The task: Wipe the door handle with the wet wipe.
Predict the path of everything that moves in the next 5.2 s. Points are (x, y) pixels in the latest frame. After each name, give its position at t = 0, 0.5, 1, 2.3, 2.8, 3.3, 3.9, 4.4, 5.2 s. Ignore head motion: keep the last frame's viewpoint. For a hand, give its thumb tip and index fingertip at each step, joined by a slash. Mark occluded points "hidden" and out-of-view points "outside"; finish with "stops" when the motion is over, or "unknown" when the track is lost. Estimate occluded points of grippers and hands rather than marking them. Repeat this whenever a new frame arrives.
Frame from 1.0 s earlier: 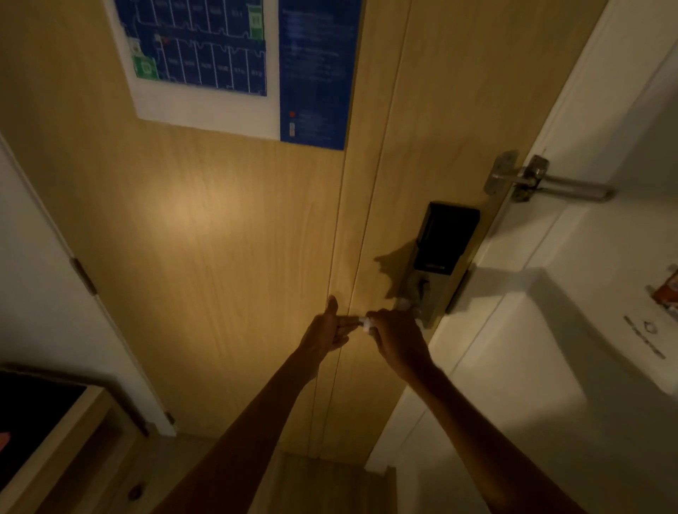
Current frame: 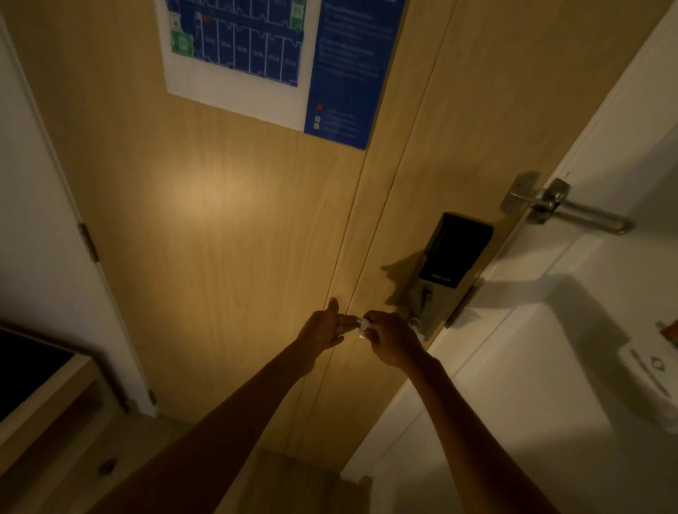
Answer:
white wet wipe: (366, 325) (371, 329) (363, 325) (405, 354) (406, 358) (381, 351) (373, 346) (362, 331) (404, 362)
right hand: (363, 327)/(362, 326) (362, 332)/(366, 317) (361, 334)/(364, 323) (396, 343)/(398, 336) (396, 342)/(397, 335) (368, 330)/(372, 326) (359, 322)/(363, 322) (360, 325)/(360, 320) (405, 337)/(402, 328)

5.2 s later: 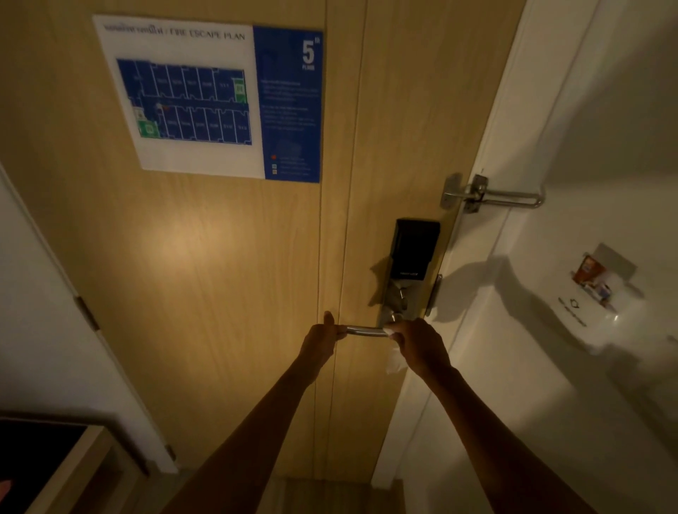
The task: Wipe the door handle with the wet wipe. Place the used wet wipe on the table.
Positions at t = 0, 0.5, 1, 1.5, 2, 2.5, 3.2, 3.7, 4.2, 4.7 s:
white wet wipe: (395, 354) (399, 357) (374, 344) (315, 354) (199, 394) (5, 468) outside outside (6, 455) (13, 457)
left hand: (327, 311)/(349, 330) (328, 311)/(347, 329) (341, 339)/(348, 337) (305, 352)/(304, 350) (179, 387)/(183, 384) outside outside outside outside outside
right hand: (391, 332)/(387, 325) (395, 331)/(394, 327) (378, 320)/(374, 311) (322, 322)/(318, 316) (210, 365)/(204, 354) outside/(13, 416) outside outside/(0, 423) (10, 440)/(17, 437) (23, 439)/(28, 437)

